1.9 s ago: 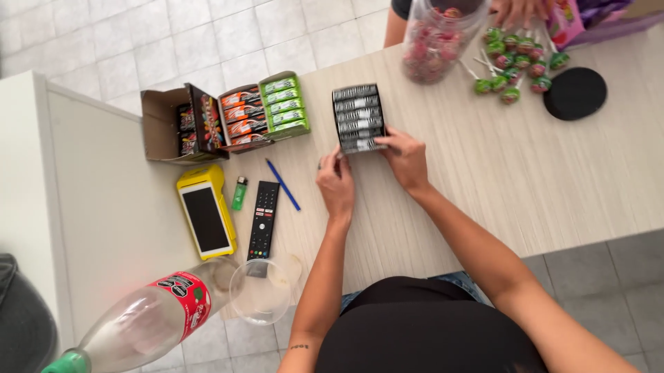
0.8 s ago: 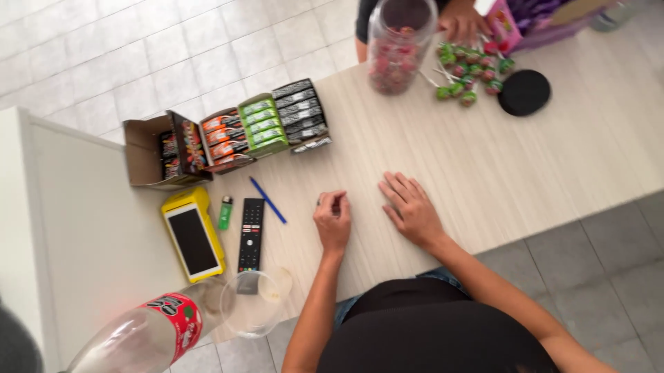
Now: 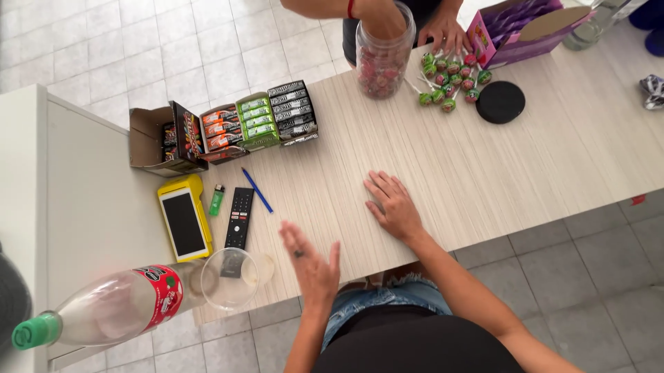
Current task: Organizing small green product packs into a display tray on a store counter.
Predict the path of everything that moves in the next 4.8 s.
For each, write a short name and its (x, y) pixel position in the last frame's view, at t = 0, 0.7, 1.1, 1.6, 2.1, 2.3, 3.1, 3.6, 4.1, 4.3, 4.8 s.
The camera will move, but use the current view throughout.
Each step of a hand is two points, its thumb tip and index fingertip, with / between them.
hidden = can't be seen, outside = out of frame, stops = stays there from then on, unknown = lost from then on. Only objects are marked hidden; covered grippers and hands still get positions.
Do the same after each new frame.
left hand: (339, 241)/(293, 222) (343, 240)/(313, 232) (331, 233)/(301, 217) (334, 239)/(319, 217) (331, 238)/(320, 217) (328, 234)/(320, 214) (325, 235)/(321, 219) (326, 235)/(322, 220) (358, 228)/(338, 220) (373, 227)/(355, 223) (341, 226)/(309, 193)

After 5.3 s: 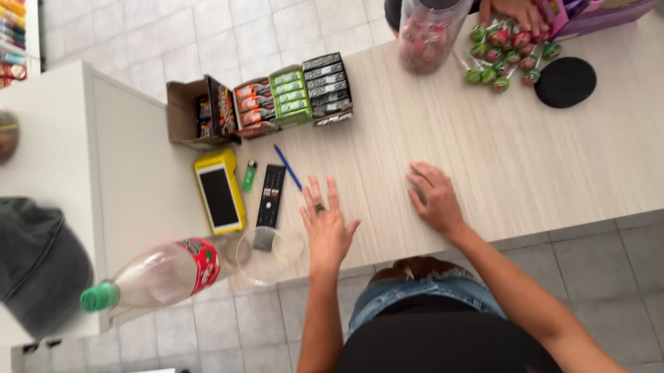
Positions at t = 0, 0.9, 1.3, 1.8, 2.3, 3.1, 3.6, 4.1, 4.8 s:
green gum display box: (290, 96) (290, 96) (290, 96) (288, 99) (302, 148) (408, 196) (386, 196) (380, 191) (378, 184)
green gum pack: hidden hidden hidden hidden hidden hidden (379, 181) (377, 175) (399, 191)
left hand: (357, 225)/(328, 179) (283, 202)/(273, 253) (269, 136)/(238, 100) (286, 137)/(297, 133) (310, 175)/(310, 178) (390, 221)/(392, 224) (353, 184)/(356, 182) (367, 181)/(362, 178) (386, 198)/(385, 194)
right hand: (409, 191)/(407, 176) (465, 199)/(462, 183) (465, 178)/(461, 168) (468, 177)/(462, 167) (460, 176)/(457, 164) (407, 166)/(401, 159) (414, 214)/(406, 194) (407, 212)/(397, 188) (400, 192)/(398, 184)

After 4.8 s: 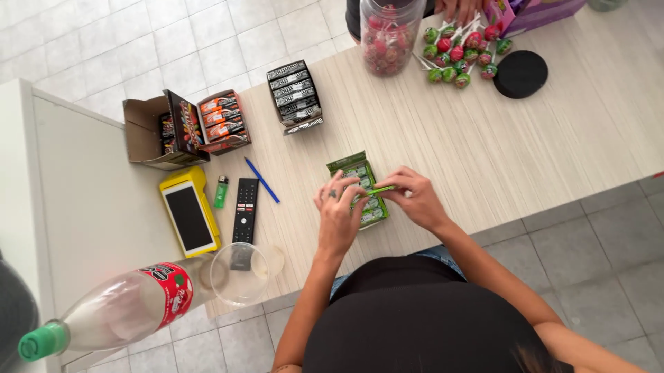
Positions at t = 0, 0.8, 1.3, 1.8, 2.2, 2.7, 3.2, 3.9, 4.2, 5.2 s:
green gum pack: (378, 191) (396, 149) stops
green gum pack: hidden hidden (353, 181) (391, 210) (457, 166) (382, 215) (413, 192) (422, 164) (412, 178) (406, 174)
left hand: (366, 199)/(364, 195) (348, 194)/(352, 177) (352, 189)/(350, 178) (387, 211)/(400, 211) (383, 219)/(387, 213) (391, 223)/(385, 199) (389, 209)/(391, 202) (395, 202)/(399, 201) (404, 208)/(408, 203) (392, 196)/(397, 191)
right hand: (379, 191)/(376, 183) (406, 147)/(407, 136) (406, 150)/(414, 140) (398, 209)/(406, 189) (475, 164)/(494, 159) (399, 203)/(405, 203) (439, 177)/(447, 172) (443, 165)/(446, 161) (429, 169)/(428, 163) (413, 177)/(420, 172)

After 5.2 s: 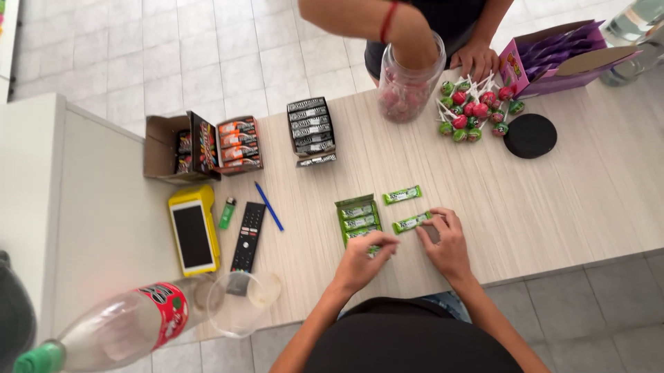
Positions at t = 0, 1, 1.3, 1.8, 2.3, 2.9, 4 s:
green gum pack: (411, 222) (401, 209) (406, 205) stops
green gum pack: hidden (368, 233) (367, 234) (366, 231) (399, 249) (483, 217) (409, 222)
left hand: (396, 246)/(402, 243) (358, 256)/(358, 241) (356, 252)/(354, 236) (358, 242)/(358, 240) (394, 253)/(392, 249) (361, 244)/(348, 228) (366, 247)/(359, 243)
right hand: (418, 225)/(425, 221) (404, 210)/(407, 206) (435, 215)/(439, 207) (477, 223)/(488, 211) (412, 250)/(411, 243) (498, 228)/(506, 227) (411, 228)/(423, 224)

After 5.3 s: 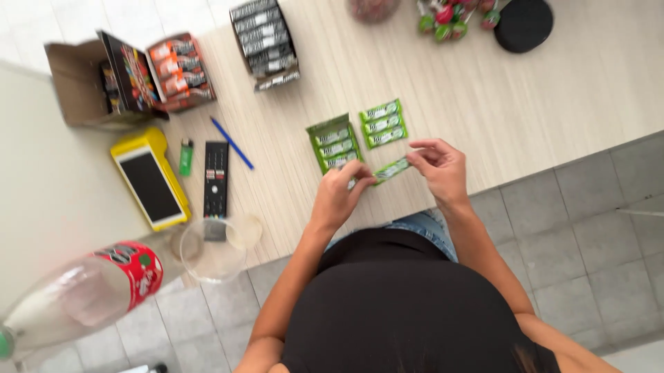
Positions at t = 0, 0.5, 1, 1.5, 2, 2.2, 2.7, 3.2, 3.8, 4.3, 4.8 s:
green gum pack: (391, 170) (409, 159) (398, 161) (398, 153) (396, 151) (395, 152) (391, 155) (389, 150) (395, 149) stops
left hand: (374, 181)/(367, 177) (298, 161)/(309, 157) (277, 161)/(309, 136) (263, 176)/(279, 150) (251, 183)/(260, 153) (262, 177)/(269, 162) (232, 187)/(242, 161) (238, 178)/(250, 163) (236, 166)/(247, 157) (241, 164)/(247, 157) (247, 168)/(250, 159)
right hand: (407, 152)/(412, 139) (432, 151)/(426, 148) (397, 164)/(398, 154) (399, 158)/(398, 147) (404, 158)/(404, 143) (403, 157)/(405, 143) (401, 158)/(402, 146) (398, 154)/(401, 143) (440, 140)/(439, 137) unknown

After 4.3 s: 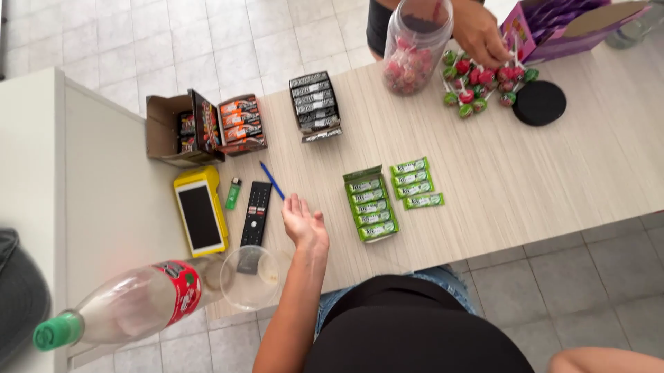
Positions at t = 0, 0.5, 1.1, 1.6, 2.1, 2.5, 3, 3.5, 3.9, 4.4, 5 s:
green gum pack: (378, 230) (378, 230) (378, 230) (378, 230) (381, 227) (400, 226) (483, 162) (420, 213) (421, 217) (426, 217) (429, 214)
green gum pack: hidden hidden hidden hidden hidden hidden (370, 183) (370, 183) (372, 180) (369, 206) (414, 222)
left hand: (285, 202)/(288, 198) (290, 206)/(291, 200) (294, 220)/(296, 217) (294, 207)/(321, 187) (377, 239)/(378, 219) (400, 237)/(393, 211) (347, 201)/(342, 193) (356, 194)/(362, 185) (358, 191)/(366, 188) (368, 214)/(371, 215) (401, 219)/(403, 238)

